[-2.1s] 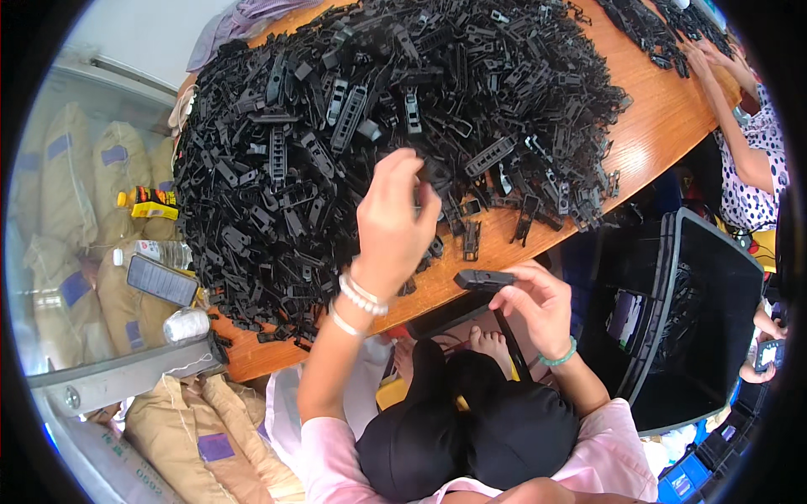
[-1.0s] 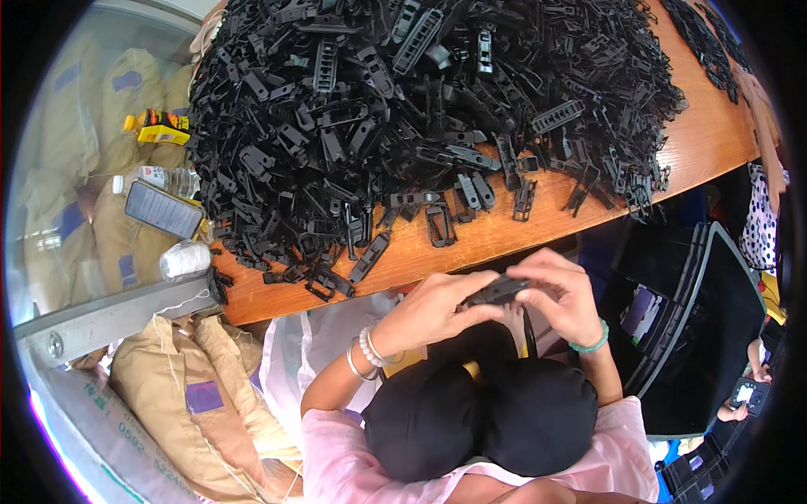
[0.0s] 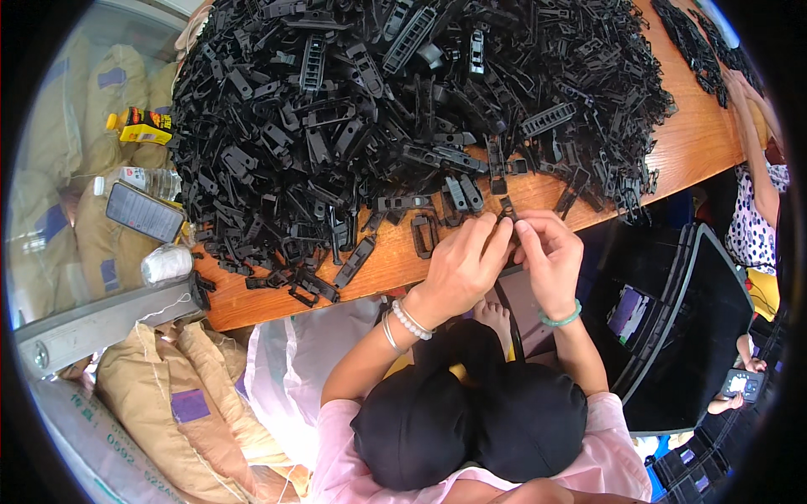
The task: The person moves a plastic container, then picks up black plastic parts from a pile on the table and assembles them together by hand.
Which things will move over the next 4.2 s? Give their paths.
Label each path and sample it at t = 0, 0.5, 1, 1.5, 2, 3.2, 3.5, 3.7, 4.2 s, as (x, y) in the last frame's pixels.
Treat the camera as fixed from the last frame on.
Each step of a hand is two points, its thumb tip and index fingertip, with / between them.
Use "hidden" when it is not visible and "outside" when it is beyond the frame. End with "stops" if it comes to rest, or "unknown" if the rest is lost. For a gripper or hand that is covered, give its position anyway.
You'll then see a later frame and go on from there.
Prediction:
small black plastic insert: (508, 210) (539, 210) (507, 226) (495, 223) (471, 259) (486, 259) hidden hidden hidden
black plastic toy chassis: (403, 203) (403, 203) (403, 203) (403, 203) (403, 203) (475, 260) (475, 255) (488, 264) (502, 223)
black ladder-shaped plastic shell: (547, 121) (547, 121) (547, 121) (547, 121) (547, 121) (547, 121) (547, 121) (547, 121) (559, 105)
left hand: (501, 245)/(508, 218) (481, 236)/(486, 218) (376, 212)/(376, 204) (399, 187)/(390, 195) (469, 276)/(461, 241) (463, 274)/(461, 239) (482, 270)/(486, 252) (496, 274)/(491, 264) (543, 127)/(549, 96)
right hand: (518, 225)/(516, 225) (543, 229)/(539, 226) (518, 241)/(519, 232) (510, 240)/(510, 229) (489, 276)/(485, 262) (506, 261)/(497, 256) (494, 277)/(496, 265) (507, 271)/(510, 251) (515, 233)/(514, 221)

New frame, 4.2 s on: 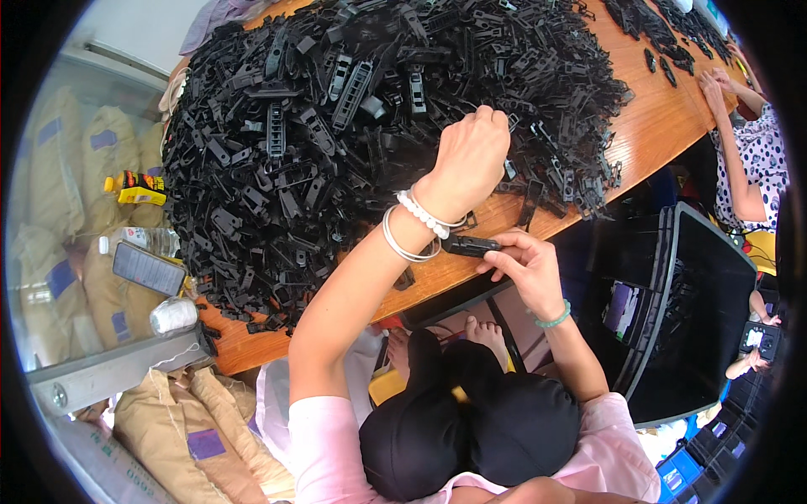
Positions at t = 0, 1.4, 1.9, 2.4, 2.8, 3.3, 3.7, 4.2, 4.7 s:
black rectangular plastic frame: (399, 263) (399, 263) (395, 258) (425, 274) (453, 278) (443, 266) (431, 285) hidden hidden
small black plastic insert: (463, 223) (463, 223) (467, 236) (440, 267) hidden hidden hidden hidden hidden
black plastic toy chassis: hidden hidden hidden hidden hidden hidden (434, 275) (445, 283) (452, 254)
left hand: (499, 148)/(501, 117) (394, 269)/(389, 268) (402, 269)/(393, 266) (432, 289)/(407, 258) (409, 280)/(404, 265) (382, 261)/(373, 262) (402, 278)/(411, 275) (456, 288)/(453, 281) (474, 147)/(483, 140)
right hand: (487, 253)/(486, 242) (483, 284)/(481, 271) (483, 248)/(483, 242) (457, 282)/(453, 267) (465, 295)/(463, 280) (460, 279)/(460, 269) (456, 281)/(452, 273) (466, 283)/(460, 266) (469, 262)/(467, 253)

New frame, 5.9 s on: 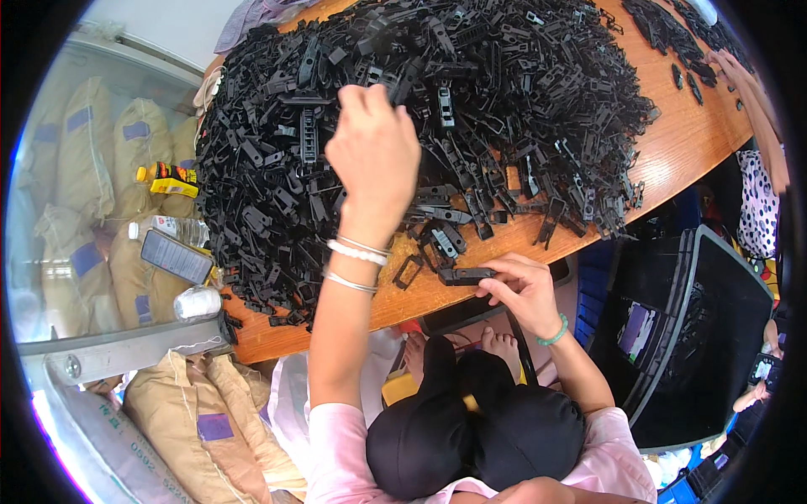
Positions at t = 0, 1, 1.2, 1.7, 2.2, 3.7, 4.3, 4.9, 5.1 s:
black plastic toy chassis: (468, 275) (474, 308) (472, 307) (469, 309) (472, 312) hidden hidden hidden hidden
long black ladder-shaped plastic shell: (405, 83) (437, 277) (441, 295) (455, 299) (447, 303) hidden hidden hidden hidden
black rectangular plastic frame: (407, 271) (407, 271) (407, 271) (407, 271) (407, 271) (410, 272) (502, 298) (542, 258) (535, 256)
left hand: (404, 109)/(387, 95) (446, 298)/(450, 270) (447, 303)/(449, 281) (449, 314)/(465, 275) (446, 324)/(454, 288) (409, 296)/(399, 287) (513, 314)/(511, 275) (548, 265)/(557, 238) (540, 267)/(550, 237)
right hand: (483, 281)/(478, 268) (492, 313)/(488, 291) (489, 312)/(482, 291) (488, 309)/(483, 290) (484, 313)/(478, 294) (464, 314)/(463, 306) (641, 223)/(642, 204) (571, 157)/(586, 129) (585, 163)/(596, 135)

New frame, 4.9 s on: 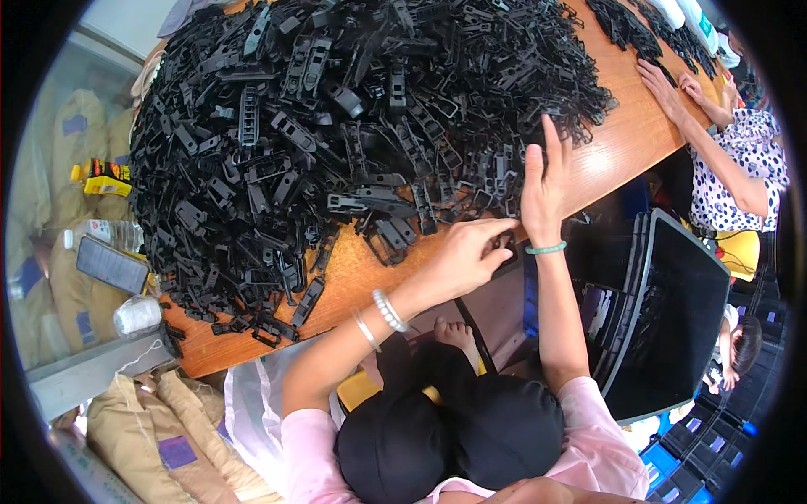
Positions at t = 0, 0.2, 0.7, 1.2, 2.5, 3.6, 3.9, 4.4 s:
black rectangular plastic frame: (501, 244) (494, 243) (487, 248) (479, 255) (437, 302) (434, 292) (440, 282) (425, 293)
black plastic toy chassis: hidden hidden hidden hidden hidden hidden (360, 265) (417, 297)
left hand: (506, 251)/(515, 223) (498, 254)/(508, 223) (491, 262)/(495, 234) (479, 269)/(481, 236) (226, 499)/(206, 475) (341, 256)/(333, 246) (362, 279)/(355, 275) (405, 309)/(406, 300)
right hand: (530, 143)/(546, 116) (545, 149)/(557, 122) (527, 192)/(521, 170) (494, 167)/(489, 162) (454, 325)/(449, 302) (452, 297)/(445, 291) (458, 288)/(449, 284) (451, 280)/(440, 284)

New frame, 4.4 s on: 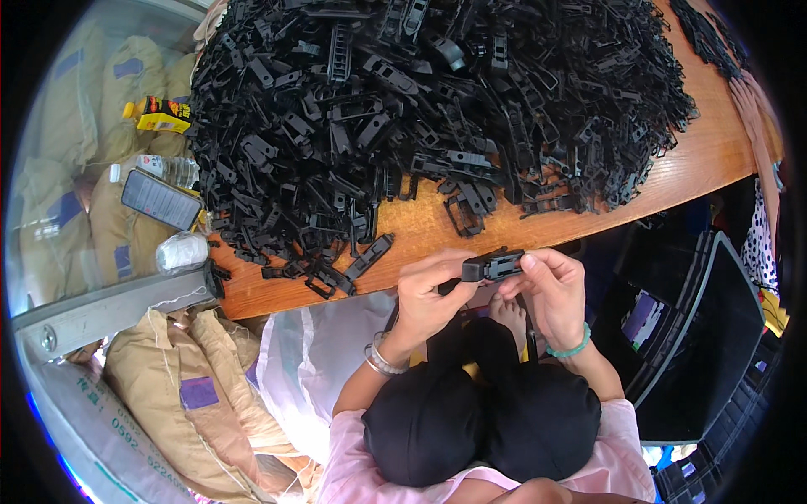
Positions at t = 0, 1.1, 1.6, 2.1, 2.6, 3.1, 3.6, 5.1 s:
black plastic toy chassis: (487, 267) (474, 290) (482, 300) (488, 301) hidden hidden hidden hidden
black plastic toy body shell: hidden (407, 260) (478, 276) (483, 296) hidden hidden hidden hidden
left hand: (472, 278)/(475, 269) (409, 272)/(391, 265) (481, 313)/(477, 260) (485, 318)/(489, 276) (485, 295)/(481, 278) (523, 230)/(528, 214) (453, 234)/(443, 226) (506, 263)/(505, 234)
right hand: (524, 256)/(511, 258) (494, 294)/(485, 275) (501, 308)/(498, 284) (503, 298)/(498, 273) (542, 253)/(540, 239) (556, 201)/(552, 187) (542, 217)/(542, 210) (568, 258)/(568, 247)

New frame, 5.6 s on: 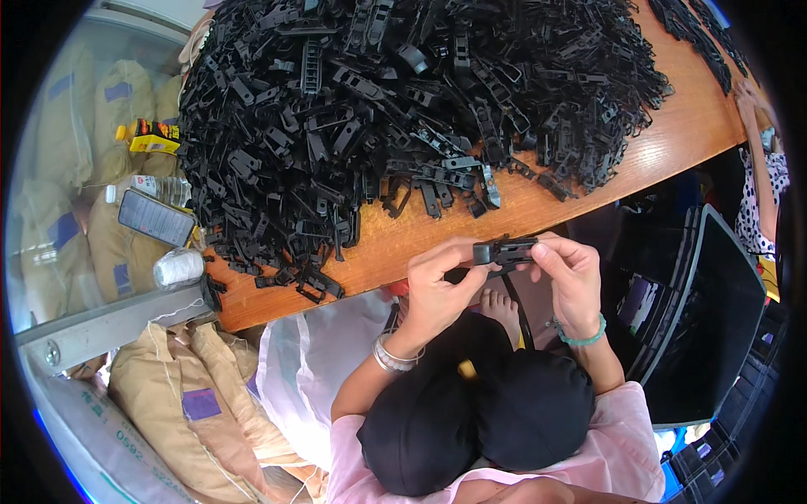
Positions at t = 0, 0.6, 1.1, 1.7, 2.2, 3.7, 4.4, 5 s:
black plastic toy chassis: (502, 252) (492, 262) (473, 277) (462, 262) (455, 253) (470, 279) hidden hidden
black plastic toy body shell: hidden hidden hidden hidden (397, 227) (461, 275) hidden hidden
black rectangular plastic frame: hidden hidden hidden hidden hidden (435, 217) (437, 215) (450, 229)
left hand: (482, 263)/(487, 254) (501, 273)/(499, 263) (391, 209)/(387, 194) (378, 198)/(366, 186) (395, 239)/(393, 226) (476, 301)/(471, 263) (323, 248)/(322, 237) (431, 268)/(423, 248)
right hand: (533, 248)/(523, 248) (511, 271)/(507, 254) (492, 281)/(486, 265) (477, 268)/(474, 249) (468, 260)/(467, 240) (492, 280)/(484, 253) (453, 253)/(448, 238) (479, 230)/(480, 218)

